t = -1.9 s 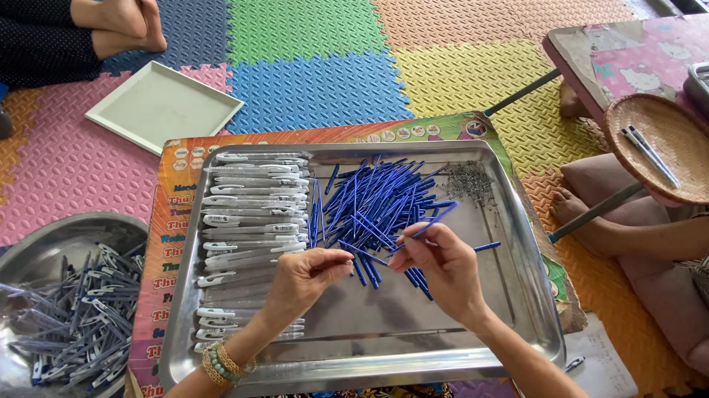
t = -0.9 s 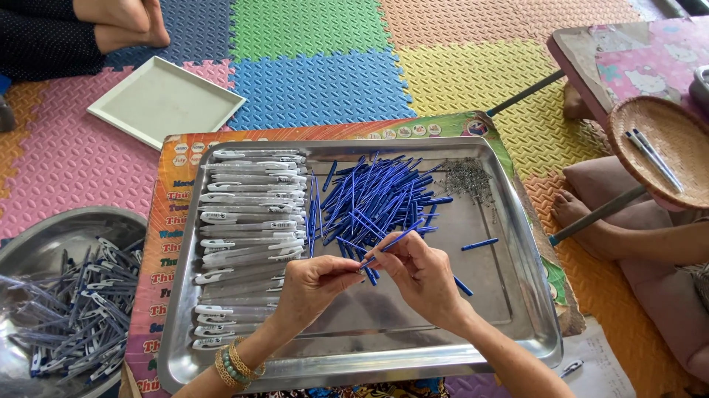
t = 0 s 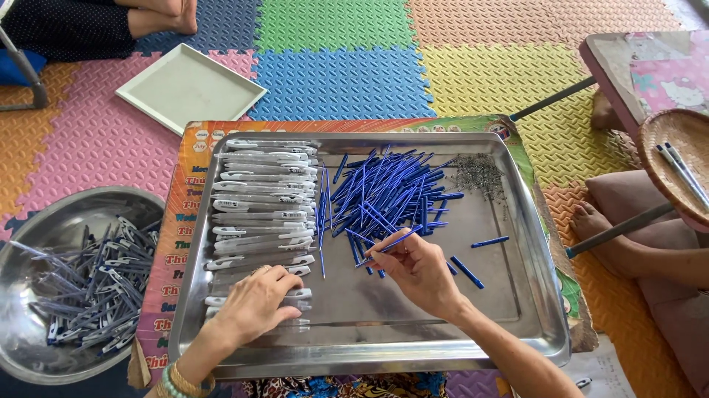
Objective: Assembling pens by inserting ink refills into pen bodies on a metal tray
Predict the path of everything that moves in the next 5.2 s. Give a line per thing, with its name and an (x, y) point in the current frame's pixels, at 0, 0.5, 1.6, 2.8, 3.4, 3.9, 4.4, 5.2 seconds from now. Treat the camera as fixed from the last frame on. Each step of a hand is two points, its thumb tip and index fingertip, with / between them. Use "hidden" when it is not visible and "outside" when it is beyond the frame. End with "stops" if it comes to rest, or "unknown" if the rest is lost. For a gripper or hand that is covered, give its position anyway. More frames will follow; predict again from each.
thin blue ink refill: (390, 244) (388, 253) (430, 238) hidden hidden hidden hidden hidden
clear pen barrel with white clip: (260, 297) (293, 278) (345, 266) (328, 251) (326, 258) (330, 258) (335, 258) (305, 241)
short blue pen plunger: hidden hidden hidden (400, 230) (373, 245) (375, 238) (378, 241) (147, 245)
left hand: (298, 316)/(298, 287) (326, 288)/(325, 256) (367, 269)/(381, 252) (348, 253)/(359, 235) (357, 263)/(362, 255) (355, 260)/(364, 239) (357, 264)/(364, 247) (321, 249)/(339, 241)
right hand: (377, 260)/(376, 250) (369, 265)/(371, 257) (404, 255)/(405, 241) (396, 240)/(390, 234) (386, 239)/(380, 227) (395, 232)/(392, 222) (379, 242)/(375, 233) (396, 236)/(394, 207)

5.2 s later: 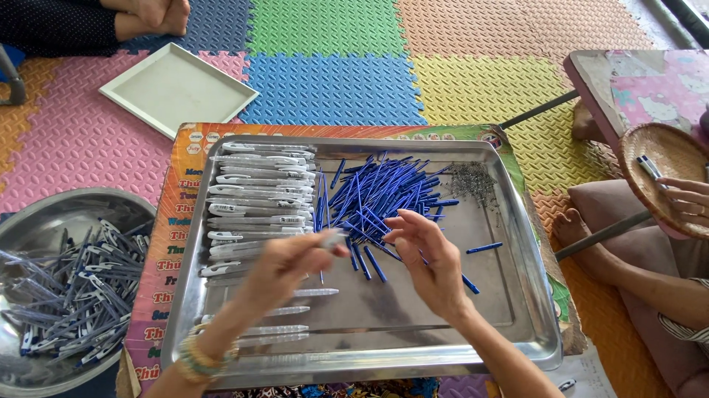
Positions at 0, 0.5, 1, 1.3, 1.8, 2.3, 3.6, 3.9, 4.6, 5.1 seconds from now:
clear pen barrel with white clip: (316, 248) (38, 297) (287, 258) (309, 261) (105, 252) (306, 259) (69, 287) hidden hidden hidden
short blue pen plunger: (140, 251) (17, 252) (313, 235) (329, 246) (103, 208) (334, 237) (78, 265) hidden hidden hidden
thin blue ink refill: hidden hidden hidden hidden hidden hidden hidden (483, 193) (388, 240) (459, 244)
left hand: (327, 255)/(344, 247) (28, 269)/(34, 258) (287, 259)/(306, 279) (307, 258)/(321, 283) (100, 250)/(121, 239) (306, 261)/(331, 265) (75, 287)/(77, 259) (86, 232)/(59, 212) (406, 271)/(406, 263) (384, 257)/(386, 252)
right hand: (402, 243)/(399, 214) (382, 258)/(386, 245) (331, 264)/(324, 225) (338, 268)/(328, 240) (400, 233)/(396, 210) (345, 252)/(340, 225) (443, 229)/(440, 226) (486, 210)/(494, 212) (406, 271)/(409, 271) (427, 252)/(432, 246)

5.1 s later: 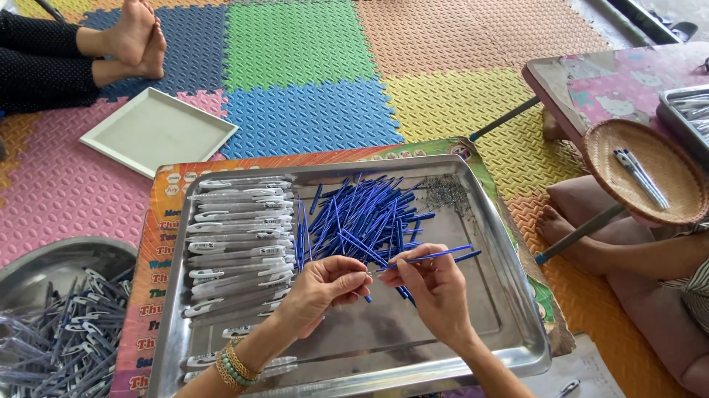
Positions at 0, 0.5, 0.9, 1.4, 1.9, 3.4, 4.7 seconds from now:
thin blue ink refill: (430, 255) (414, 273) (439, 262) (428, 267) (398, 270) hidden hidden
clear pen barrel with white clip: hidden hidden hidden (241, 283) (295, 289) (307, 270) (325, 283)
short blue pen plunger: hidden hidden hidden hidden hidden (361, 265) (375, 252)
left hand: (363, 276)/(365, 270) (364, 279)/(366, 271) (338, 287)/(342, 264) (263, 301)/(266, 271) (300, 292)/(306, 280) (321, 279)/(324, 265) (339, 286)/(352, 256)
right hand: (401, 266)/(406, 260) (386, 280)/(391, 275) (413, 266)/(417, 262) (405, 276)/(409, 270) (372, 281)/(378, 271) (364, 279)/(357, 265) (382, 249)/(378, 238)

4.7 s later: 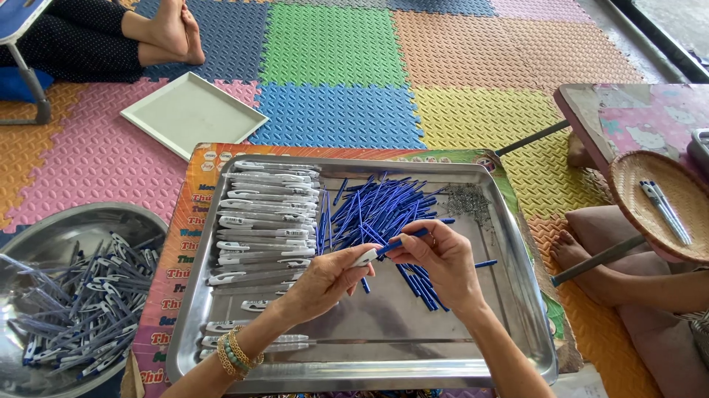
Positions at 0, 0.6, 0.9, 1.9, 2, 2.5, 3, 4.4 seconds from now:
short blue pen plunger: (400, 242) (395, 248) (391, 247) (383, 256) (383, 255) (402, 239) (392, 247) (384, 254)
left hand: (362, 269)/(377, 244) (366, 272)/(380, 253) (365, 271)/(378, 256) (365, 274)/(373, 259) (366, 274)/(375, 259) (361, 276)/(371, 259) (360, 275)/(372, 254) (364, 274)/(376, 252)
right hand: (407, 240)/(404, 230) (393, 250)/(387, 238) (385, 250)/(381, 238) (384, 253)/(382, 248) (385, 253)/(380, 249) (431, 226)/(422, 226) (412, 237)/(401, 229) (377, 258)/(376, 247)

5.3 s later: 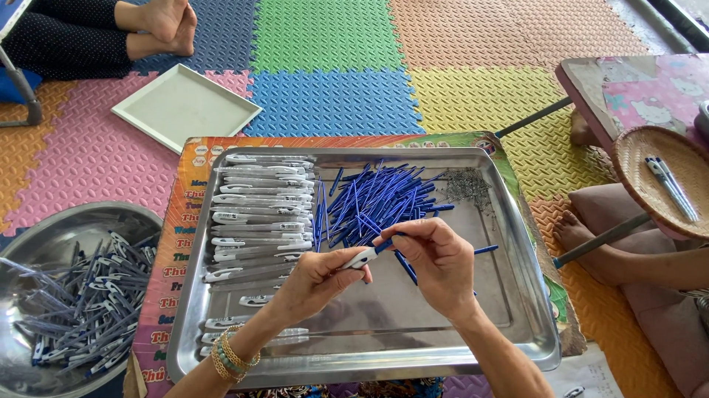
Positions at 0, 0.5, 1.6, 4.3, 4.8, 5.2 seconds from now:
thin blue ink refill: hidden hidden hidden (494, 207) (488, 206) (380, 236)
left hand: (359, 273)/(372, 250) (360, 274)/(374, 250) (359, 274)/(369, 251) (124, 234)/(113, 212) (343, 265)/(352, 244) (384, 252)/(389, 249)
right hand: (397, 241)/(394, 230) (396, 241)/(395, 229) (376, 247)/(372, 247) (488, 232)/(501, 243) (494, 229)/(498, 237) (397, 263)/(395, 252)

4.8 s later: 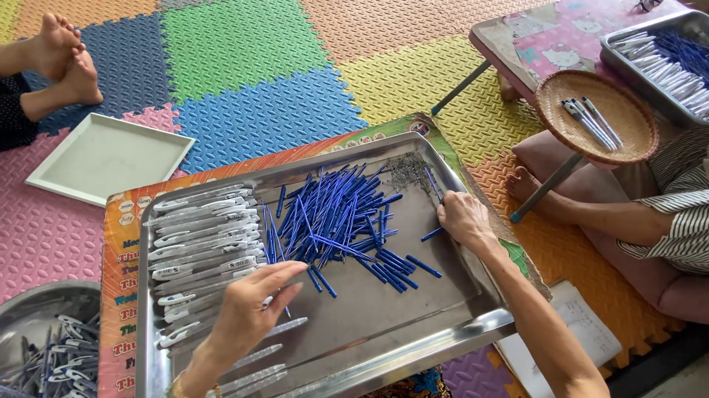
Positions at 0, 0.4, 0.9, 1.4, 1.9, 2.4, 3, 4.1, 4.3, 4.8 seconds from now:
thin blue ink refill: (434, 186) (332, 248) (386, 235) (384, 240) (380, 250) (386, 255) (377, 278) (401, 239) (356, 253) hidden
clear pen barrel with white clip: (264, 334) (264, 334) (264, 334) (264, 334) (264, 334) (253, 291) (282, 269) (327, 274) (319, 289) (305, 275)
left hand: (301, 290)/(304, 267) (340, 263)/(345, 258) (322, 256)/(330, 250) (320, 261)/(327, 254) (324, 299)/(321, 271) (265, 292)/(264, 279) (242, 263)/(231, 248) (309, 295)/(306, 279) (328, 296)/(324, 273) (317, 286)/(318, 264)
right hand: (445, 207)/(451, 213) (356, 271)/(351, 261) (367, 246)/(358, 243) (360, 249)/(350, 246) (356, 261)/(346, 256) (364, 267)/(355, 259) (348, 285)/(339, 277) (372, 255)/(364, 248) (334, 271)/(329, 265) (369, 276)/(370, 261)

